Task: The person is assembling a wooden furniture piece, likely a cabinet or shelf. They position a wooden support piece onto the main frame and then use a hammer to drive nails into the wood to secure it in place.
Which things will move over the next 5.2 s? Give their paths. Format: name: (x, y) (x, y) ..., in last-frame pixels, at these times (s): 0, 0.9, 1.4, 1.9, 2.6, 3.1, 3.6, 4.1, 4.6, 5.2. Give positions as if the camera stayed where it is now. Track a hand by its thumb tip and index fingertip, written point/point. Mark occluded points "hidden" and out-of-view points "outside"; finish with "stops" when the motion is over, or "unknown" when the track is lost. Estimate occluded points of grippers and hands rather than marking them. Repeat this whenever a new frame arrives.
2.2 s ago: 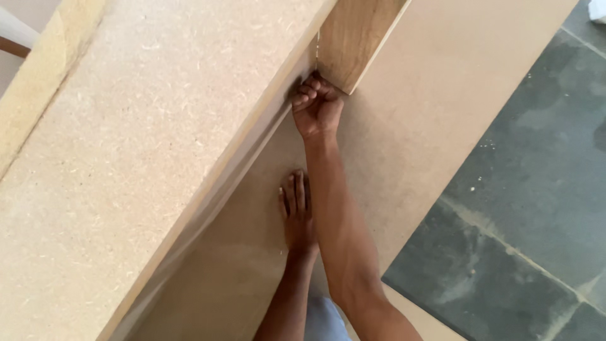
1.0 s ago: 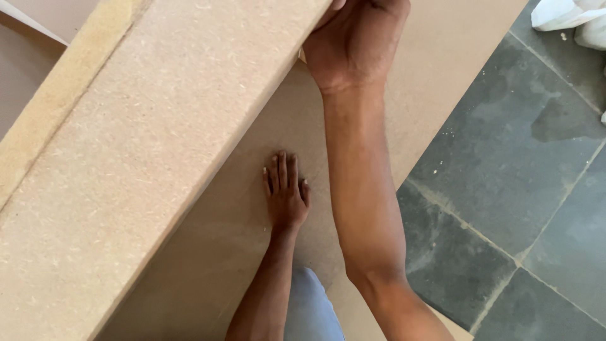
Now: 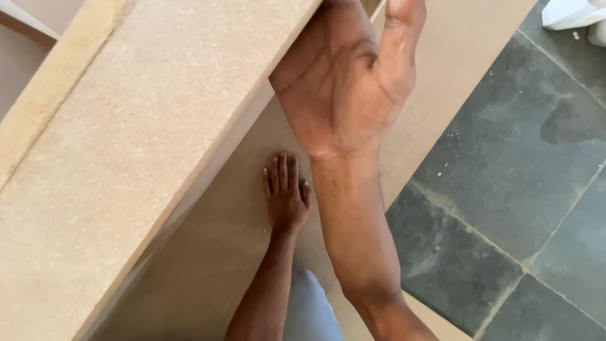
left hand: (304, 183)/(292, 157) (225, 278)/(217, 255) (165, 337)/(158, 315) (173, 338)/(167, 314) outside/(174, 322) outside outside outside outside outside
right hand: (415, 9)/outside outside outside outside outside outside outside outside outside outside

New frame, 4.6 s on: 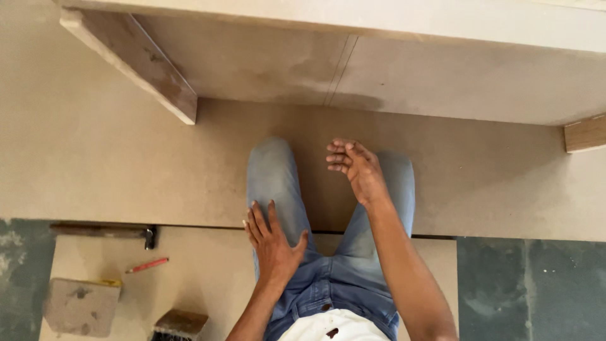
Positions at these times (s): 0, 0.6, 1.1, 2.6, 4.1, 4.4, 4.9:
left hand: (303, 233)/(270, 202) (301, 150)/(305, 115) (324, 133)/(330, 113) (311, 150)/(314, 146) (319, 147)/(318, 159) stops
right hand: (349, 146)/(335, 144) (311, 201)/(298, 175) (333, 164)/(308, 157) (338, 146)/(335, 163) (341, 154)/(323, 150) (339, 157)/(323, 156) (338, 154)/(316, 150)

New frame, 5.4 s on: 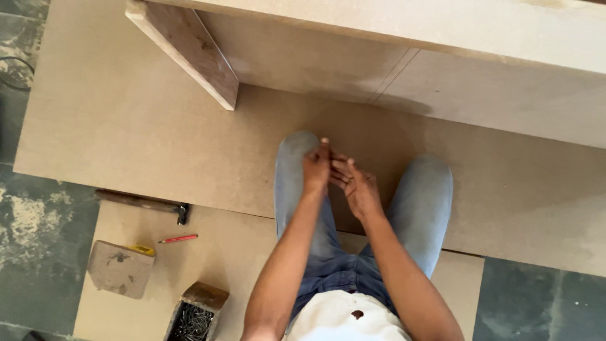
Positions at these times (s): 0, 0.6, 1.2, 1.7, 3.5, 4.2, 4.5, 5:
left hand: (319, 140)/(331, 153) (178, 21)/(175, 26) (182, 30)/(180, 36) (177, 27)/(172, 29) unknown
right hand: (353, 163)/(338, 162) (384, 95)/(385, 84) (417, 23)/(416, 1) (419, 22)/outside (332, 134)/(330, 125) (309, 178)/(307, 179) (237, 245)/(232, 242) (192, 229)/(183, 225)

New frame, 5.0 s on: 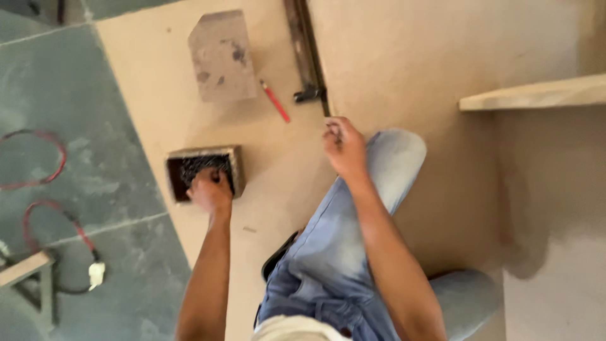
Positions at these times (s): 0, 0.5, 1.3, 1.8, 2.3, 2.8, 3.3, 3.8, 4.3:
ball-peen hammer with wooden handle: (302, 47) (318, 61) (601, 280) (461, 207) (452, 218) (457, 214) (572, 270) outside outside
left hand: (223, 173)/(214, 172) (225, 174)/(220, 176) (281, 138)/(282, 134) (409, 102)/(414, 98) (398, 97)/(400, 92) (397, 85)/(398, 80) outside outside outside
right hand: (327, 134)/(327, 121) (322, 117)/(317, 106) outside (453, 213)/(476, 207) (442, 221)/(465, 223) (457, 212)/(470, 215) (591, 257)/(577, 252) outside outside

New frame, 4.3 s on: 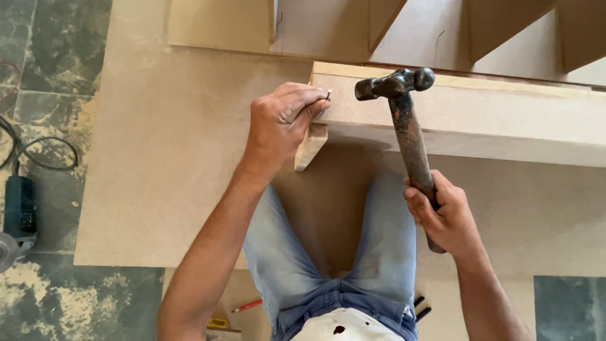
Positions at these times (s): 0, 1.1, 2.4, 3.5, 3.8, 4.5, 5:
ball-peen hammer with wooden handle: (413, 152) (454, 109) (457, 84) (522, 78) (470, 85) (481, 67) (433, 107)
right hand: (411, 190)/(409, 188) (483, 172)/(488, 159) (484, 161)/(496, 150) (467, 175)/(481, 162) (483, 165)/(499, 152) (487, 151)/(506, 143) (449, 169)/(472, 170)

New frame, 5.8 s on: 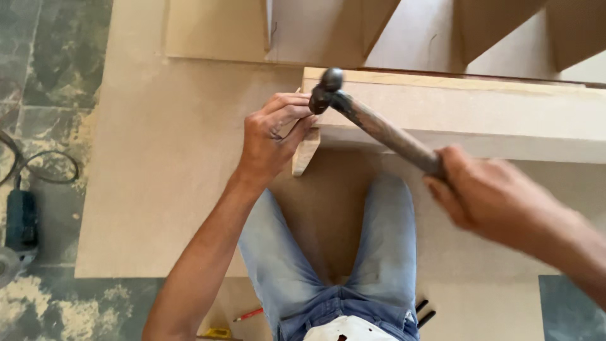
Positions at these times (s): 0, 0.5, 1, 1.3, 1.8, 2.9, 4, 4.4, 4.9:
ball-peen hammer with wooden handle: (386, 135) (494, 90) (424, 123) (407, 119) (418, 112) (408, 105) (385, 140) (407, 123) (568, 168)
left hand: (314, 117)/(314, 111) (314, 119)/(314, 112) (324, 144)/(318, 126) (392, 145)/(392, 110) (386, 136)/(395, 105) (388, 134)/(396, 104) (393, 135)/(401, 104) (394, 136)/(399, 112) (391, 133)/(398, 105)
right hand: (432, 187)/(454, 180) (453, 172)/(477, 172) (447, 182)/(466, 168) (434, 176)/(452, 166) (460, 177)/(475, 175) (452, 165)/(464, 170) (439, 184)/(453, 173) (458, 181)/(469, 176) (469, 162)/(456, 174)

